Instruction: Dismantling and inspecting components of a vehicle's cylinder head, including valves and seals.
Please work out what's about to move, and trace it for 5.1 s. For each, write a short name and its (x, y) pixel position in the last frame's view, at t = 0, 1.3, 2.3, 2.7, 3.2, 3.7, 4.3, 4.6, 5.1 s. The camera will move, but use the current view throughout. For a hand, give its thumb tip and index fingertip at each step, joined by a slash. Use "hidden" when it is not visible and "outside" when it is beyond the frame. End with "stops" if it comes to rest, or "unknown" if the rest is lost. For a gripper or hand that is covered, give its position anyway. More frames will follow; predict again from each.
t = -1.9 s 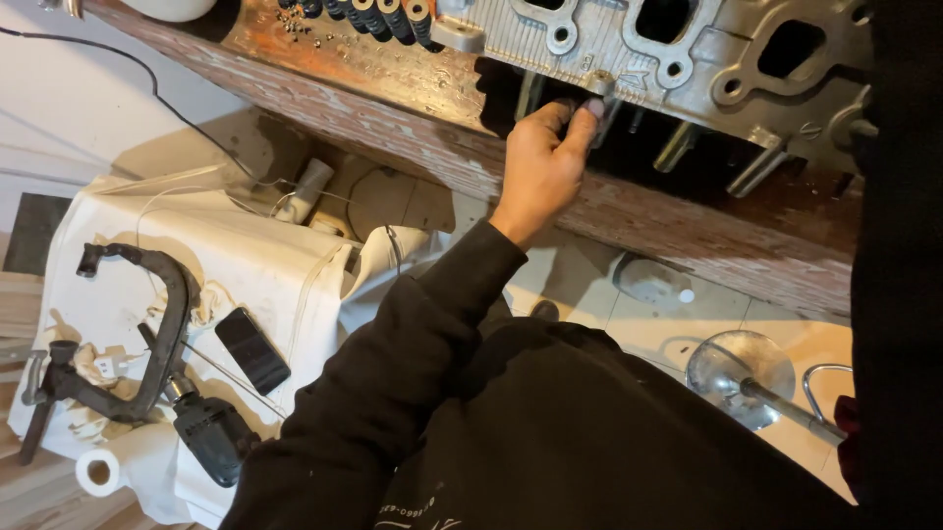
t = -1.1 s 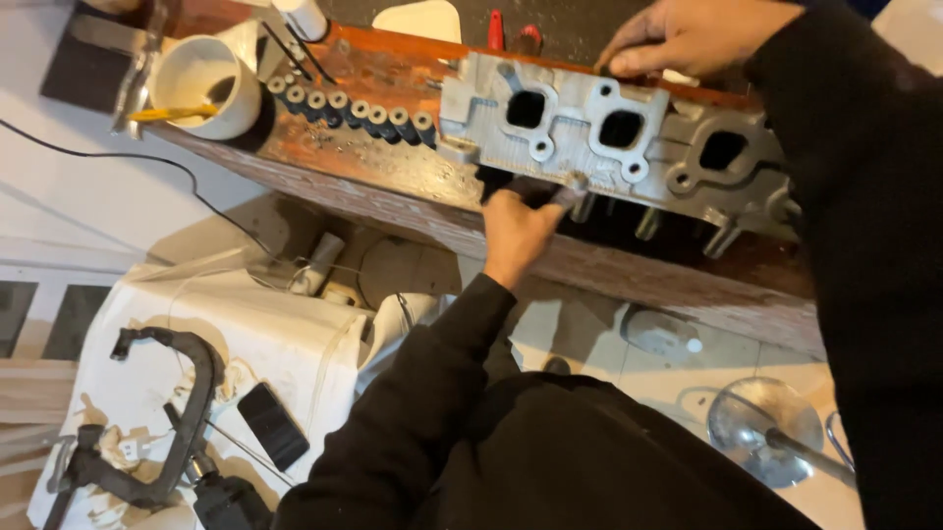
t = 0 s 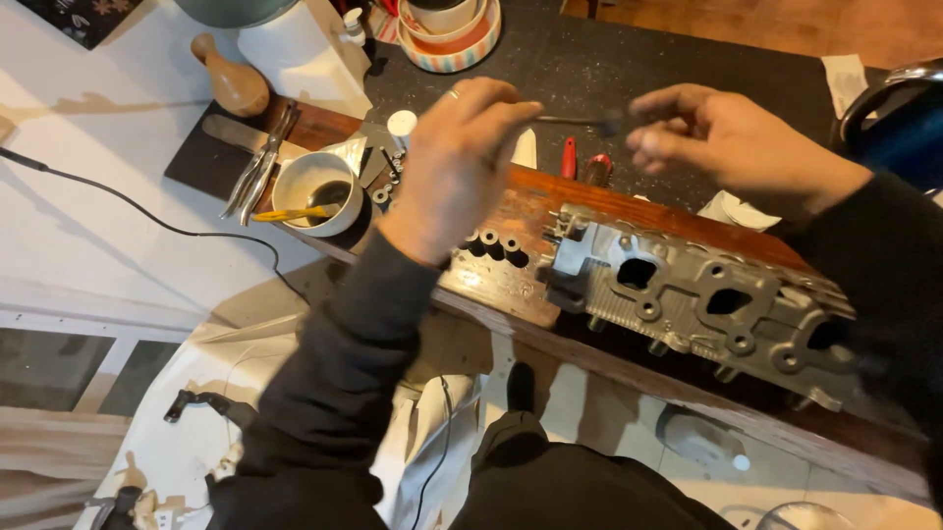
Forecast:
dark steel engine valve: (578, 121) hidden (438, 199) stops
dark steel engine valve: hidden hidden hidden hidden (716, 217) (713, 218) (717, 221) (716, 227) (733, 177)
left hand: (522, 123)/(529, 106) (433, 188)/(429, 182) (681, 322)/(659, 317) (680, 366)/(663, 353) (686, 421)/(672, 408) (685, 436)/(671, 420) (682, 445)/(674, 429) (686, 451)/(676, 433) (691, 422)/(685, 393)
right hand: (662, 133)/(642, 110) (766, 276)/(749, 269) (728, 218)/(717, 208) (732, 204)/(709, 196) (733, 200)/(716, 195) (727, 201)/(714, 194) (729, 199)/(718, 194) (731, 204)/(717, 199) (780, 136)/(767, 121)

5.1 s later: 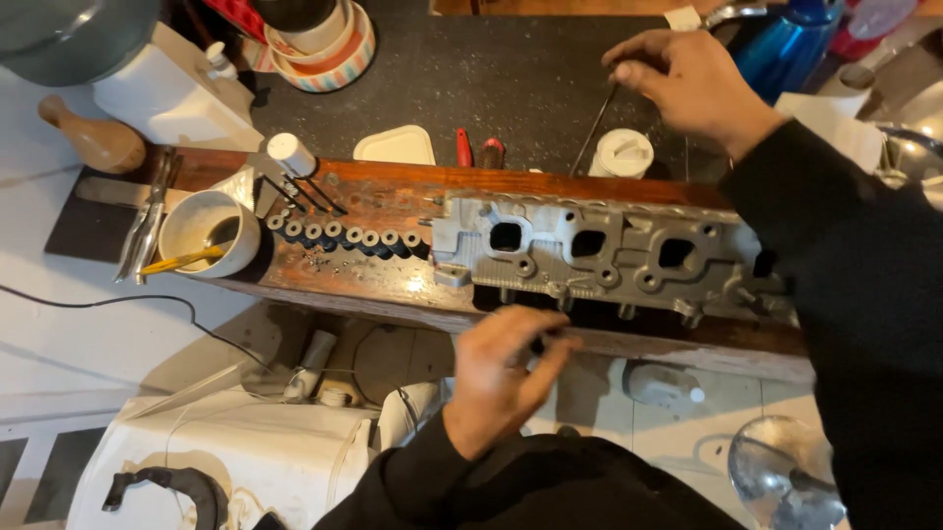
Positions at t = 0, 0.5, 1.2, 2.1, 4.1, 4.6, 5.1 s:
dark steel engine valve: (595, 125) (514, 206) (511, 271) (491, 323) hidden (350, 204) (350, 204)
left hand: (580, 352)/(570, 326) (489, 246)/(470, 220) (481, 311)/(480, 295) (454, 424)/(426, 391) (361, 197)/(335, 186) (601, 334)/(595, 320) (624, 307)/(616, 303)
right hand: (623, 79)/(611, 67) (533, 197)/(512, 163) (537, 294)/(508, 256) (552, 295)/(508, 269) (775, 216)/(755, 175) (667, 202)/(657, 195) (627, 193)/(622, 193)

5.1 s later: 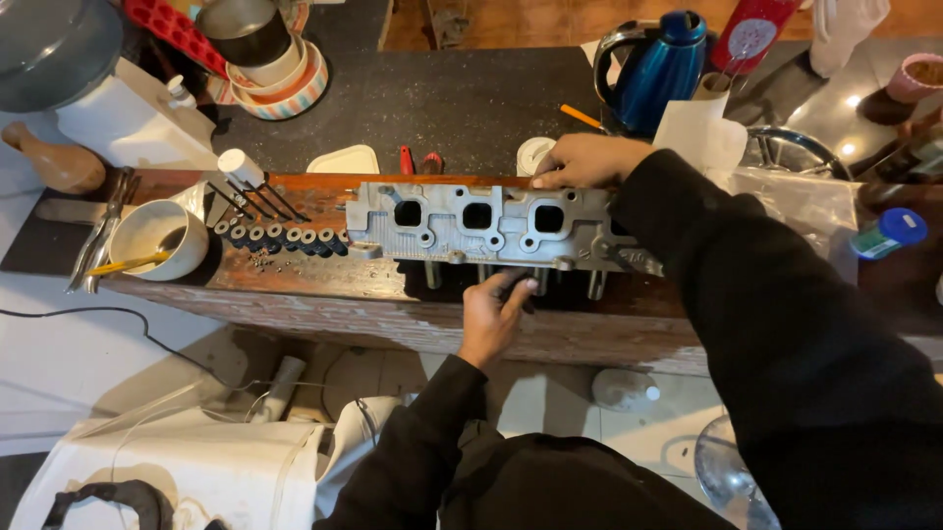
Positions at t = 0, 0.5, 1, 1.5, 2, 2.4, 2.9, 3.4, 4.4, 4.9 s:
dark steel engine valve: hidden hidden (541, 162) (478, 114) (424, 169) (390, 155) (319, 184) (319, 202) (310, 196) (302, 191)
left hand: (536, 283)/(531, 282) (529, 279)/(521, 283) (549, 322)/(538, 317) (438, 282)/(427, 259) (387, 229)/(367, 197) (325, 185)/(330, 178) (311, 160)/(304, 163) (315, 187)/(311, 189) (307, 192)/(298, 185) (548, 300)/(542, 293)
right hand: (542, 188)/(542, 191) (531, 179)/(531, 177) (541, 136)/(528, 135) (524, 84)/(505, 66) (494, 162)/(481, 133) (469, 164)/(460, 129) (580, 212)/(573, 157) (674, 229)/(671, 182) (618, 211)/(607, 200) (560, 172)/(564, 185)

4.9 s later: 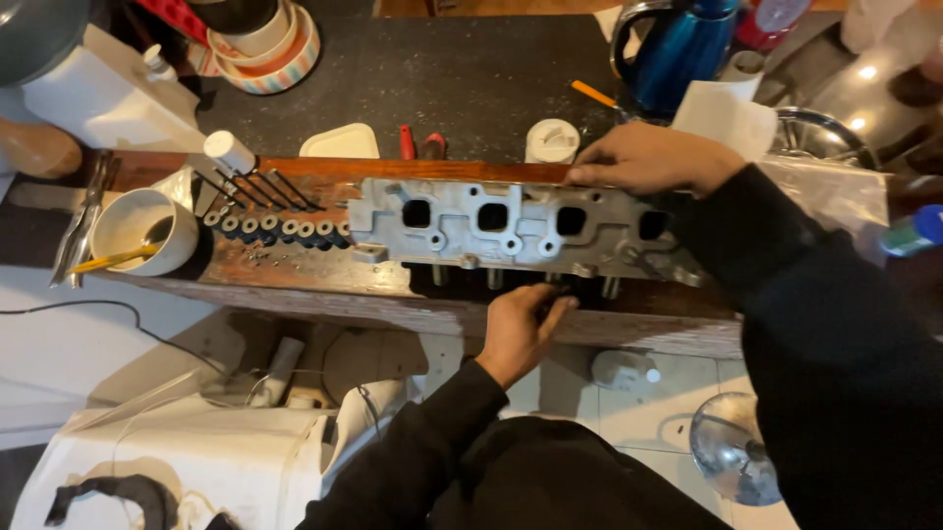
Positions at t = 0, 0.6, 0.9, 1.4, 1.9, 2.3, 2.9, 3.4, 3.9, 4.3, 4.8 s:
dark steel engine valve: hidden hidden (570, 185) (572, 121) (493, 198) (457, 242) (433, 258) (437, 261) (299, 153) (333, 200) (331, 205)
left hand: (567, 307)/(560, 299) (572, 290)/(556, 296) (565, 289)/(549, 299) (565, 326)/(553, 313) (439, 242)/(433, 227) (382, 273)/(385, 264) (358, 288)/(357, 280) (377, 304)/(355, 288) (295, 146)/(288, 132) (330, 183)/(327, 178) (336, 187)/(329, 183)
right hand: (583, 171)/(585, 182) (576, 185)/(562, 184) (574, 185)/(560, 182) (600, 90)/(582, 87) (561, 171)/(555, 130) (529, 246)/(527, 175) (502, 253)/(508, 197) (517, 256)/(511, 198) (609, 236)/(598, 167) (701, 222)/(706, 178) (700, 230)/(701, 193)

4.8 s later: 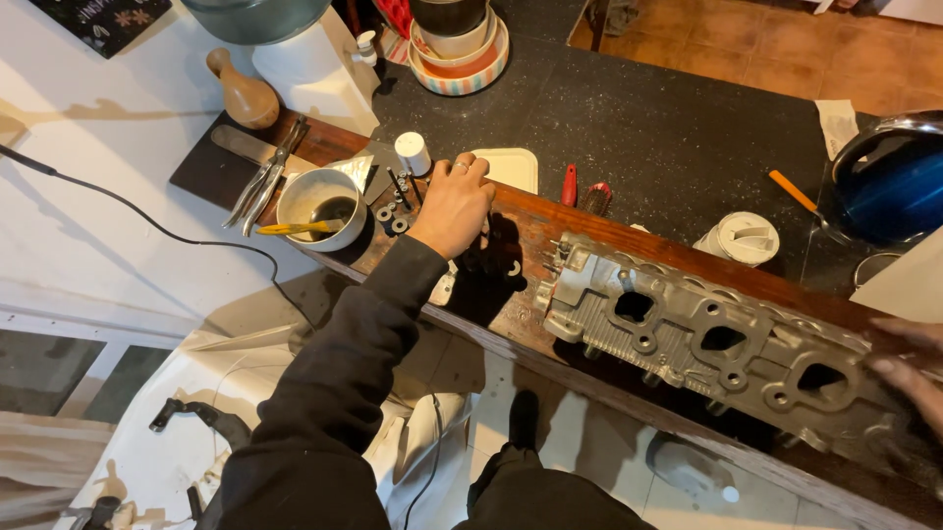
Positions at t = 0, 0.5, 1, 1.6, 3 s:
left hand: (489, 203)/(482, 196) (487, 199)/(478, 198) (476, 201)/(479, 190) (761, 441)/(755, 421) (879, 437)/(868, 413)
right hand: (874, 362)/(884, 320) (871, 363)/(876, 322) (867, 364)/(881, 360) (848, 289)/(814, 290) outside

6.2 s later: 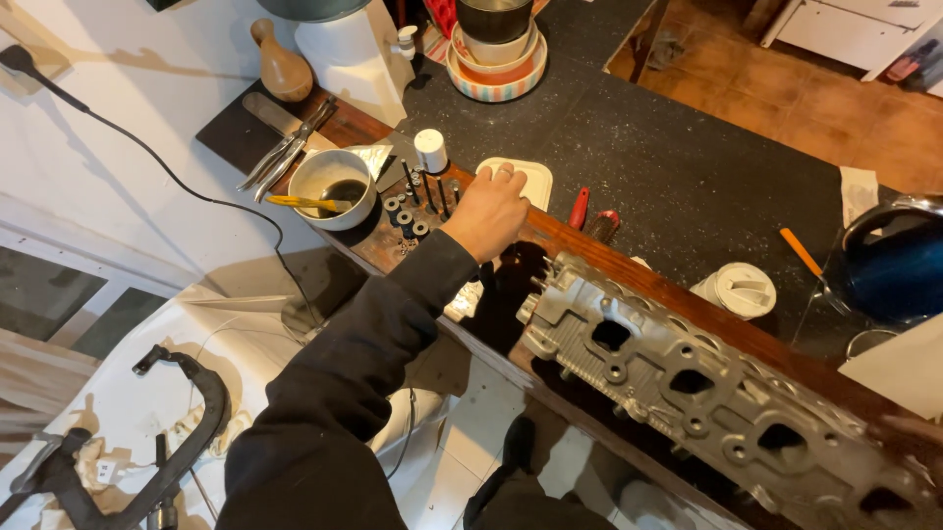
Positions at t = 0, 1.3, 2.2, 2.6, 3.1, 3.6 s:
dark steel engine valve: hidden hidden (878, 308) (829, 414) (762, 433) (699, 412)
left hand: (520, 208)/(515, 203) (762, 469)/(735, 450) (780, 479)/(773, 451) (732, 432)/(733, 402) (663, 440)/(662, 418) (614, 424)/(610, 397)

